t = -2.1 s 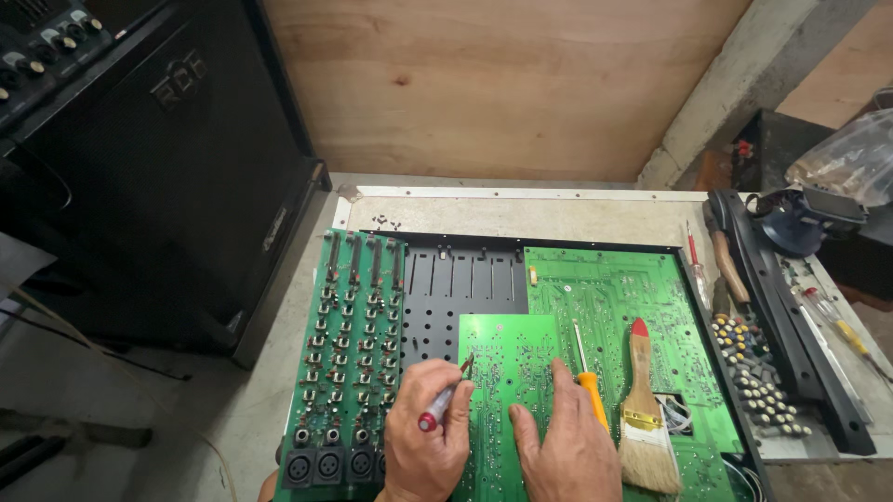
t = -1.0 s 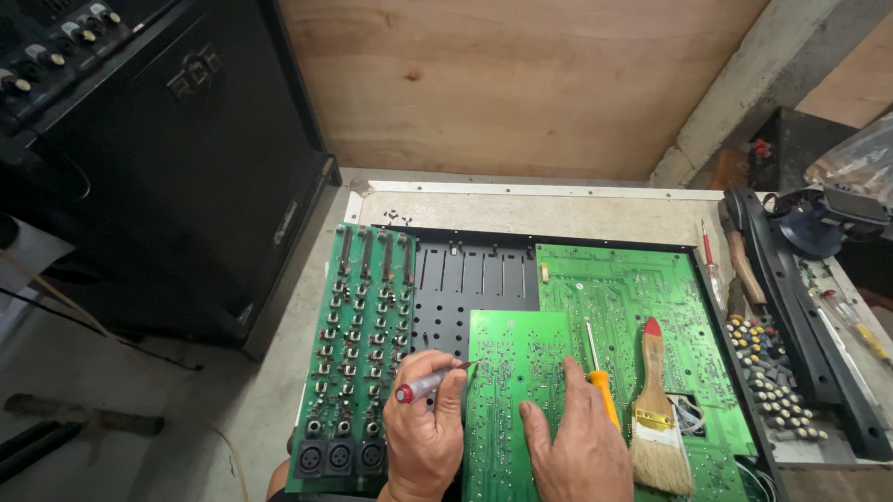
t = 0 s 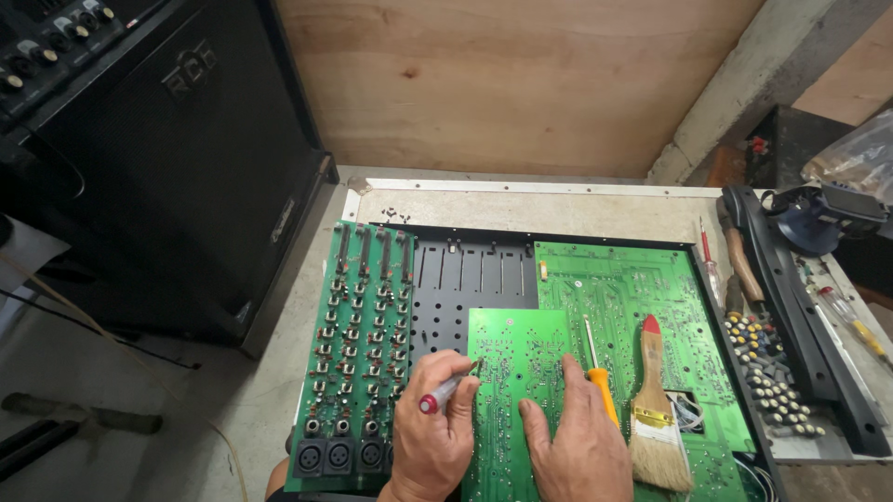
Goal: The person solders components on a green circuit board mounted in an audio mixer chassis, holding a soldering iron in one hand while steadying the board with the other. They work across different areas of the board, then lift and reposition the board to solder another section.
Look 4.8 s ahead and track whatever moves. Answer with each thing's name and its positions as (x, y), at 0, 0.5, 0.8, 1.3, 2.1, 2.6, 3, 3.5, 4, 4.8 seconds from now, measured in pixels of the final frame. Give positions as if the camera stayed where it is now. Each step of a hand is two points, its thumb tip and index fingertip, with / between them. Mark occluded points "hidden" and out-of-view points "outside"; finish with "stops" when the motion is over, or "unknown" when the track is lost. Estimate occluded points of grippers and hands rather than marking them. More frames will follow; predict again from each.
clear tester screwdriver with red cap: (448, 386) (457, 395) (465, 411) (474, 413) (468, 412) (424, 378) (429, 377) (432, 376) (428, 388) (457, 397)
left hand: (471, 375)/(461, 362) (481, 384)/(465, 371) (487, 395)/(470, 380) (494, 399)/(476, 380) (489, 397)/(472, 380) (446, 371)/(434, 358) (449, 373)/(442, 361) (450, 371)/(447, 360) (450, 381)/(437, 369) (484, 391)/(462, 373)

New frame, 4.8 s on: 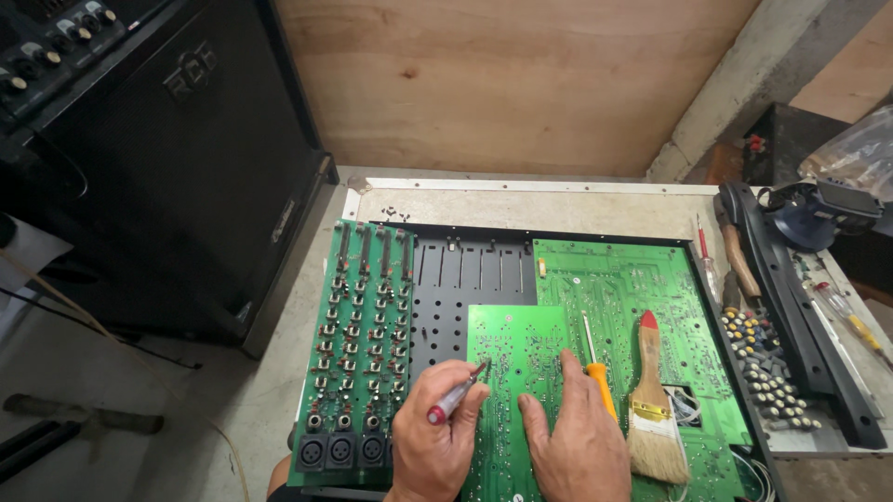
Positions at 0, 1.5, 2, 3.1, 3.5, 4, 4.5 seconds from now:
clear tester screwdriver with red cap: (458, 393) (437, 390) (431, 385) (447, 392) (433, 386) (424, 383) (453, 408)
left hand: (484, 388)/(462, 369) (462, 380)/(443, 367) (453, 379)/(438, 361) (472, 384)/(452, 371) (457, 378)/(439, 367) (446, 376)/(433, 366) (477, 394)/(460, 377)

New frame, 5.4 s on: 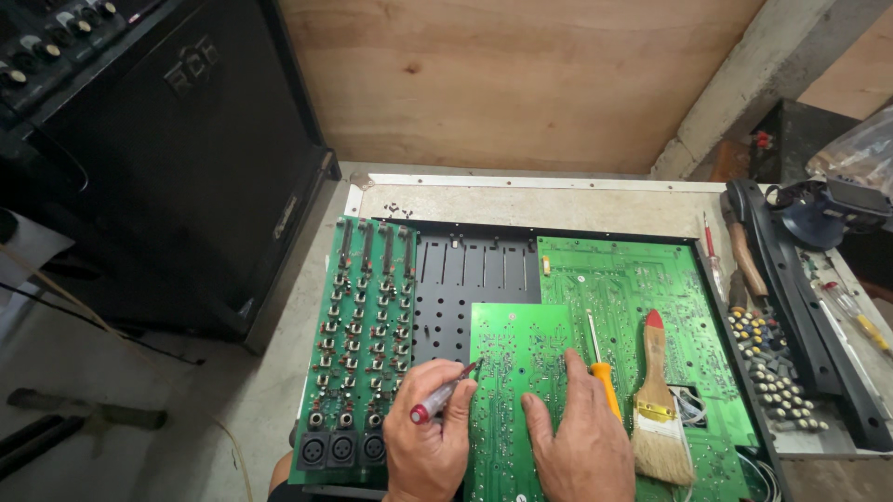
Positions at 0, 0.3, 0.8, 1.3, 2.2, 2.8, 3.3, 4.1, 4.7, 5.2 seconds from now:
clear tester screwdriver with red cap: (444, 393) (448, 393) (471, 404) (455, 397) (446, 393) (445, 395) (451, 396) (447, 392) (445, 394) (462, 400)
left hand: (470, 383)/(454, 369) (473, 383)/(457, 368) (496, 392)/(475, 374) (482, 387)/(462, 371) (478, 386)/(455, 373) (478, 385)/(454, 377) (484, 386)/(458, 376) (479, 384)/(457, 370) (470, 386)/(449, 372) (486, 388)/(466, 374)

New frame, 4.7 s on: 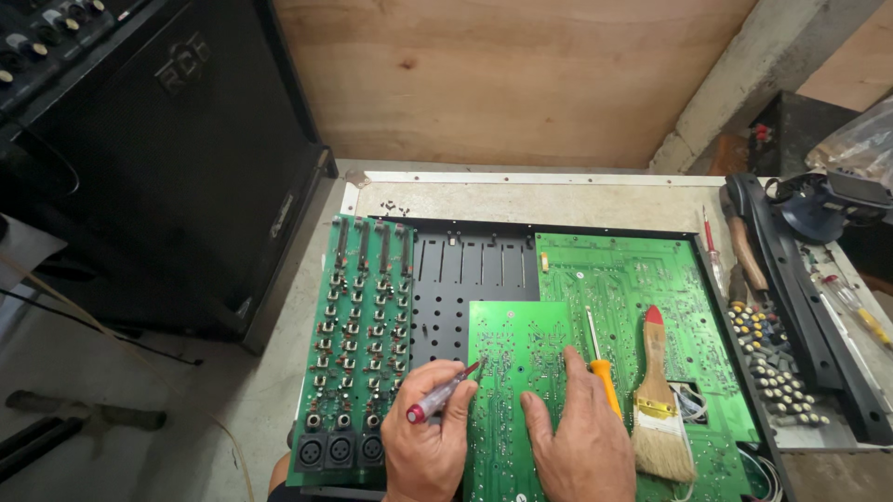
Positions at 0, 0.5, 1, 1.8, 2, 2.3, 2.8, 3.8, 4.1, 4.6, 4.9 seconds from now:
clear tester screwdriver with red cap: (444, 392) (461, 398) (442, 385) (459, 401) (455, 399) (451, 396) (445, 399) (452, 386) (452, 387) (446, 374) (442, 372)

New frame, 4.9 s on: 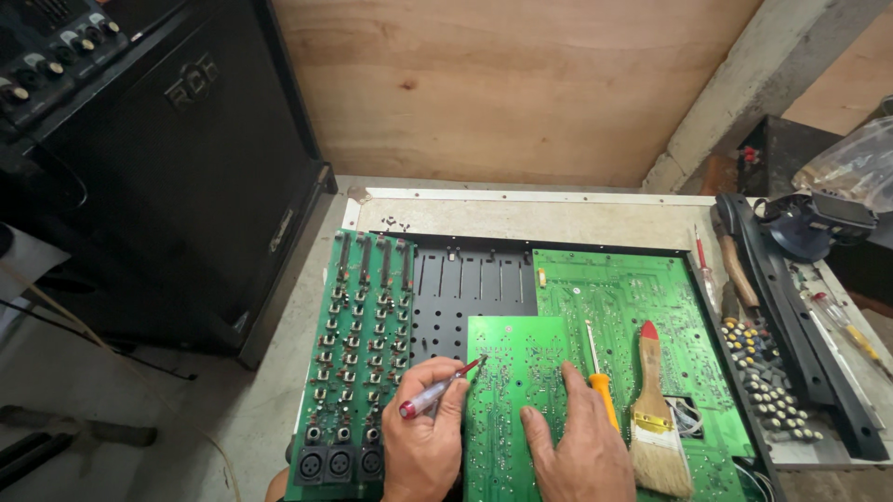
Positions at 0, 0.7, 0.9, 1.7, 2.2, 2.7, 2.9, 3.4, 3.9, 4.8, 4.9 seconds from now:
clear tester screwdriver with red cap: (440, 388) (442, 388) (442, 400) (458, 398) (444, 402) (454, 398) (462, 415) (474, 416) (459, 415) (459, 402) (459, 399)
left hand: (461, 384)/(450, 373) (464, 383)/(451, 372) (469, 391)/(453, 381) (489, 391)/(463, 386) (481, 392)/(449, 388) (483, 391)/(460, 384) (491, 404)/(467, 392) (498, 406)/(480, 395) (487, 400)/(467, 387) (483, 394)/(469, 381) (481, 391)/(467, 380)

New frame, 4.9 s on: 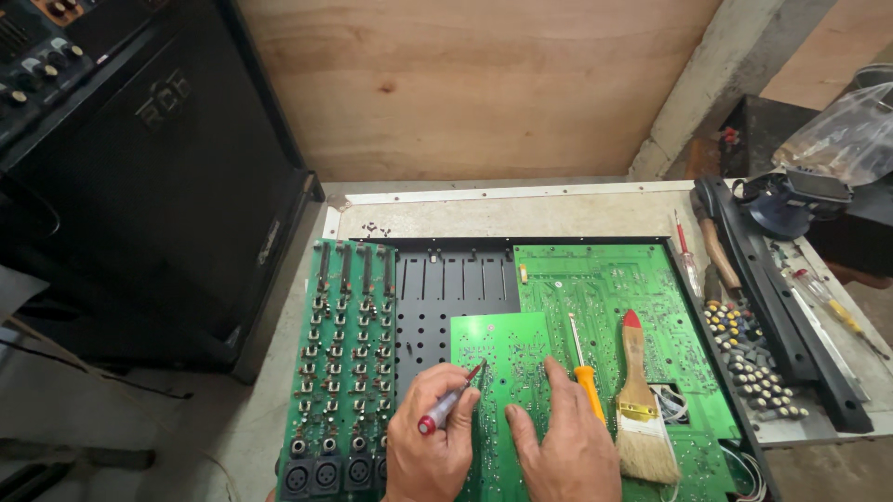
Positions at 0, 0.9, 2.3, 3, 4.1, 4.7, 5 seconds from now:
clear tester screwdriver with red cap: (451, 400) (450, 401) (434, 415) (442, 418) (437, 409) (448, 395) (434, 405)
left hand: (472, 390)/(457, 380) (471, 387)/(457, 379) (457, 399)/(443, 393) (464, 405)/(449, 395) (461, 394)/(450, 385) (473, 385)/(453, 372) (460, 393)/(441, 381)

